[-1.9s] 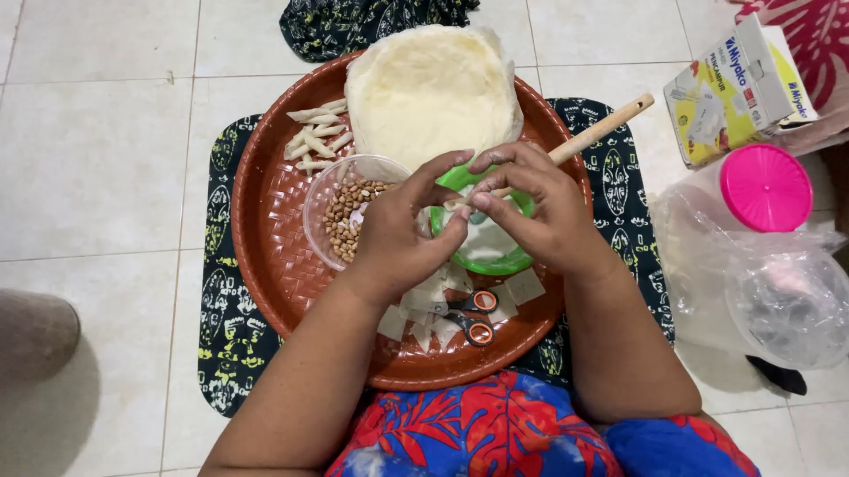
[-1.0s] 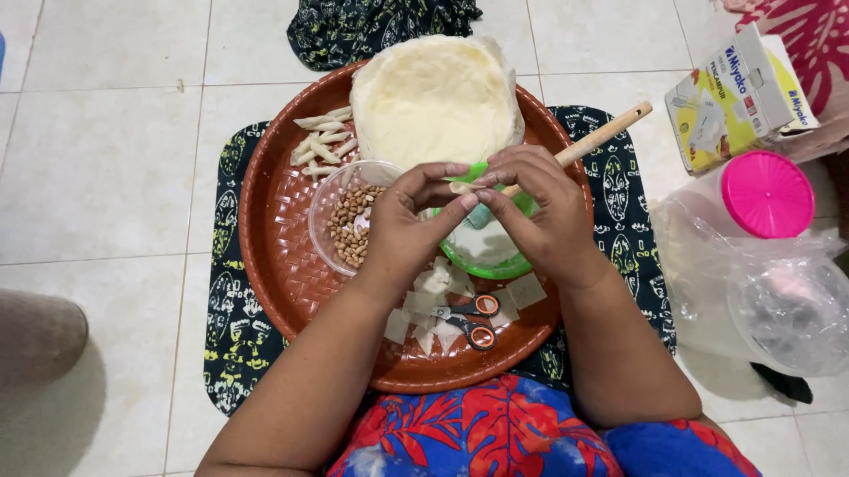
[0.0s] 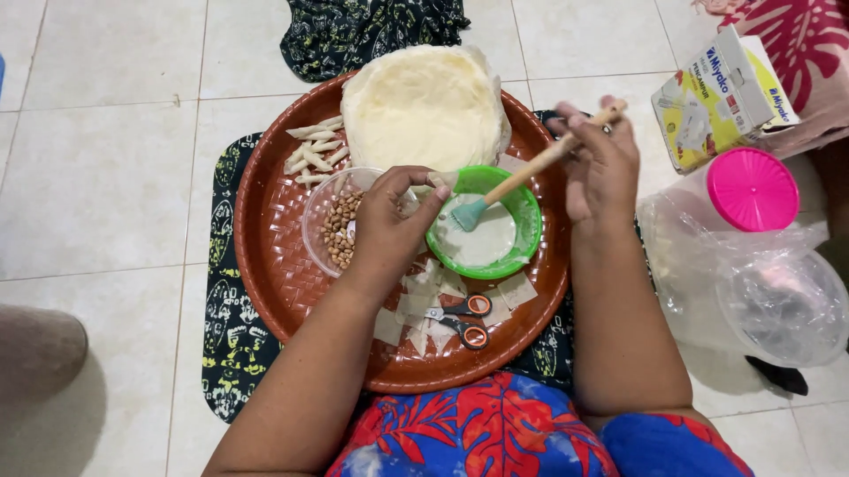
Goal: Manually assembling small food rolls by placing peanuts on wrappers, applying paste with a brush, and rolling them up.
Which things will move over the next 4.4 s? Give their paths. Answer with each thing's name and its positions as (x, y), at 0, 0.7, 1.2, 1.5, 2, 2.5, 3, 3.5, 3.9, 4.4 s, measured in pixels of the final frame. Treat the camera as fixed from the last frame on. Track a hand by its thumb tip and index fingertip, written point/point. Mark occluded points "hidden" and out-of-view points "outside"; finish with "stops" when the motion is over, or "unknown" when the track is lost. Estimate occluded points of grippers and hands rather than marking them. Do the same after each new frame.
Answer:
wooden-handled brush with teal silicone head: (537, 164) (594, 167) (603, 171) (618, 173) (610, 177) (593, 179) (590, 182) (592, 183) (552, 159) (532, 164)
small pastry wrapper roll: (442, 180) (453, 203) (456, 209) (456, 208) (455, 211) (452, 214) (450, 216) (452, 215) (459, 204) (459, 200)
left hand: (444, 192)/(435, 189) (447, 213)/(441, 204) (451, 222)/(447, 212) (450, 220)/(445, 212) (450, 229)/(447, 222) (447, 229)/(444, 220) (446, 231)/(443, 223) (448, 228)/(443, 220) (460, 218)/(453, 209) (460, 215)/(458, 202)
right hand: (577, 120)/(609, 100) (641, 145)/(645, 133) (651, 155)/(658, 141) (668, 165)/(677, 146) (647, 171)/(658, 150) (620, 166)/(631, 152) (617, 171)/(625, 157) (627, 170)/(635, 155) (576, 127)/(581, 100) (550, 132)/(562, 108)

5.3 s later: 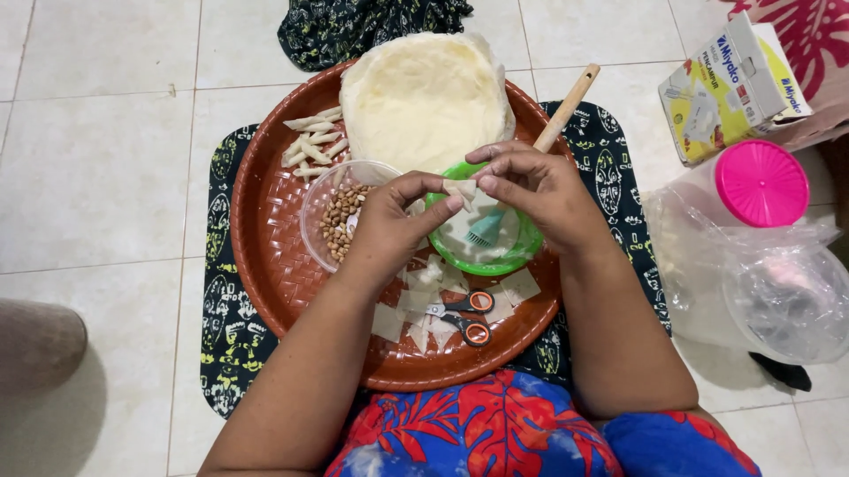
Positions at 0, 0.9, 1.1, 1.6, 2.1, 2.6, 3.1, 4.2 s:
small pastry wrapper roll: (460, 191) (452, 193) (449, 193) (447, 201) (438, 191) (435, 187) (387, 179) hidden
left hand: (461, 207)/(454, 196) (459, 206)/(451, 198) (462, 209)/(450, 198) (466, 215)/(449, 199) (463, 209)/(444, 201) (457, 203)/(438, 197) (405, 188)/(372, 184) (296, 144)/(299, 125)
right hand: (479, 187)/(475, 184) (465, 201)/(468, 198) (463, 201)/(466, 199) (462, 212)/(457, 204) (470, 207)/(451, 200) (467, 206)/(449, 200) (502, 181)/(487, 177) (526, 289)/(522, 280)

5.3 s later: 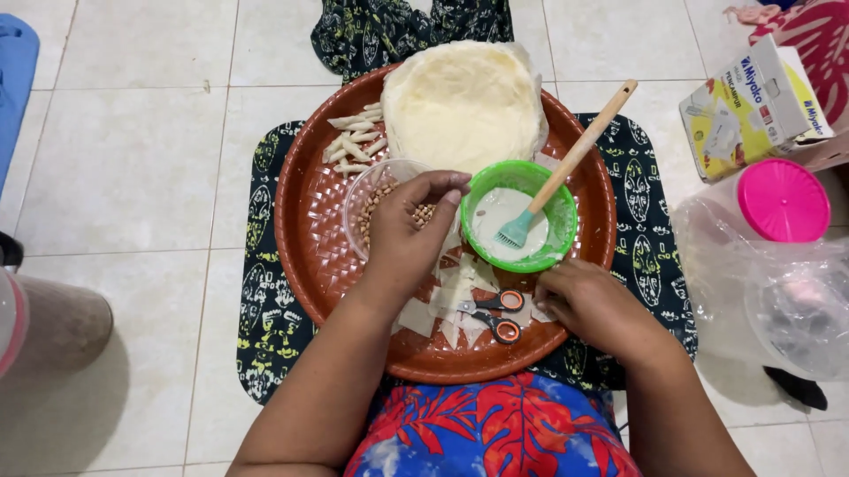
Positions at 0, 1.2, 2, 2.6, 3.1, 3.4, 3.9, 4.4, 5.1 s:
small pastry wrapper square: (541, 307) hidden (367, 172) (344, 165) (344, 163) (369, 166) (455, 169) (462, 176) (470, 180)
left hand: (457, 197)/(466, 182) (456, 207)/(465, 191) (348, 172)/(346, 168) (337, 170)/(334, 165) (339, 170)/(331, 168) (357, 170)/(351, 163) (443, 180)/(443, 156) (448, 196)/(447, 171) (451, 201)/(447, 169)
right hand: (550, 311)/(540, 298) (542, 330)/(537, 324) (412, 169)/(415, 174) (407, 220)/(404, 222) (387, 222)/(388, 228) (437, 208)/(428, 211) (477, 183)/(475, 174) (475, 187)/(479, 194) (481, 194)/(483, 202)

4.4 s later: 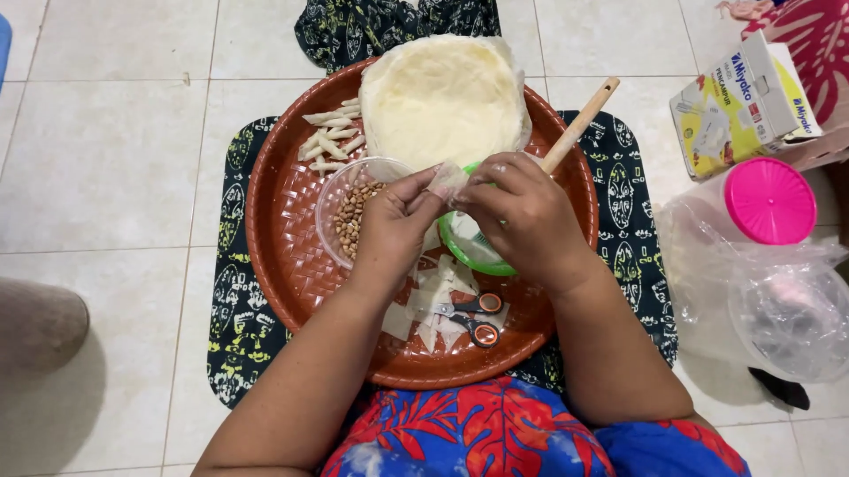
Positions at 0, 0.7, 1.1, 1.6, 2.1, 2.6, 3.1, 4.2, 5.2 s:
small pastry wrapper square: (447, 183) (452, 187) (460, 193) (446, 184) (449, 186) (450, 186) (455, 195) (449, 201) (459, 194)
left hand: (436, 199)/(436, 174) (439, 204)/(436, 171) (459, 217)/(458, 174) (449, 202)/(440, 161) (443, 208)/(436, 166) (437, 197)/(436, 153) (440, 195)/(445, 153) (459, 222)/(450, 156) (466, 213)/(462, 187)
right hand: (462, 191)/(466, 199) (468, 199)/(470, 206) (472, 207)/(475, 205) (459, 191)/(461, 189) (455, 185)/(463, 195) (459, 182)/(462, 191) (457, 195)/(460, 194) (497, 195)/(466, 182) (473, 204)/(475, 203)

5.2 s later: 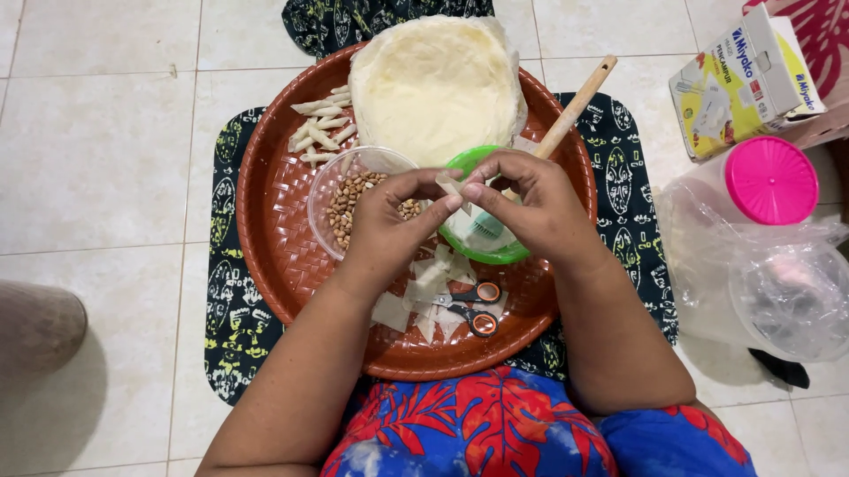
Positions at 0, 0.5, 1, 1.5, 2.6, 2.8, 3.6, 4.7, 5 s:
wooden-handled brush with teal silicone head: (547, 144) (547, 144) (541, 146) (587, 140) (656, 151) (647, 157) (555, 146) (562, 140) (562, 140)
small pastry wrapper square: (451, 187) (448, 187) (478, 161) (466, 182) (473, 193) (470, 192) (471, 180) stops
left hand: (459, 206)/(454, 180) (457, 198)/(448, 188) (482, 179)/(467, 182) (468, 197)/(458, 187) (473, 211)/(463, 202) (472, 208)/(462, 200) (471, 197)/(463, 181) (475, 193)/(460, 189) (477, 193)/(462, 189)
right hand: (465, 197)/(468, 196) (470, 186)/(463, 192) (577, 104)/(602, 74) (588, 119)/(595, 110) (681, 131)/(698, 120) (664, 138)/(676, 128) (564, 109)/(574, 80) (498, 168)/(484, 170) (492, 180)/(485, 173)

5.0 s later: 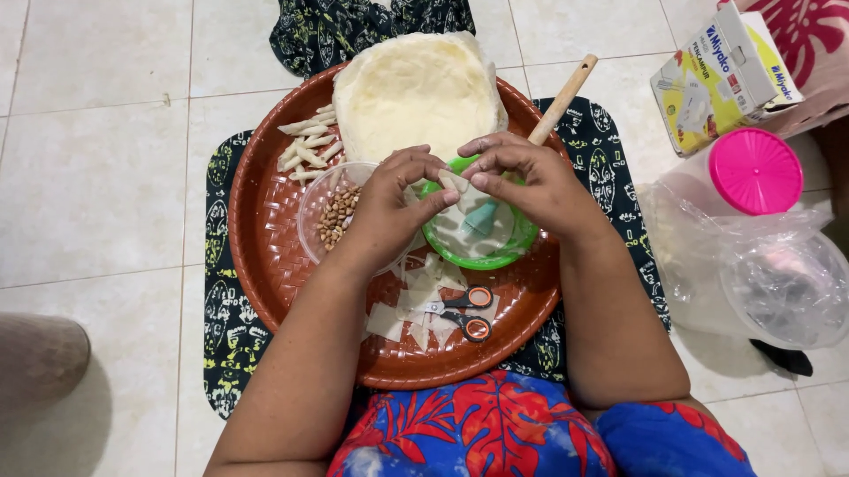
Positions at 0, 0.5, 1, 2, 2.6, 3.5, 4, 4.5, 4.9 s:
left hand: (458, 197)/(443, 193) (459, 195)/(444, 192) (462, 201)/(442, 193) (465, 204)/(440, 180) (467, 201)/(435, 171) (473, 211)/(434, 170) (465, 209)/(433, 163) (455, 196)/(447, 180) (453, 196)/(444, 184)
right hand: (471, 182)/(464, 177) (466, 187)/(463, 189) (465, 190)/(462, 191) (470, 193)/(455, 190) (476, 193)/(451, 189) (467, 198)/(449, 191) (461, 199)/(458, 209) (470, 187)/(470, 195) (465, 186)/(446, 183)

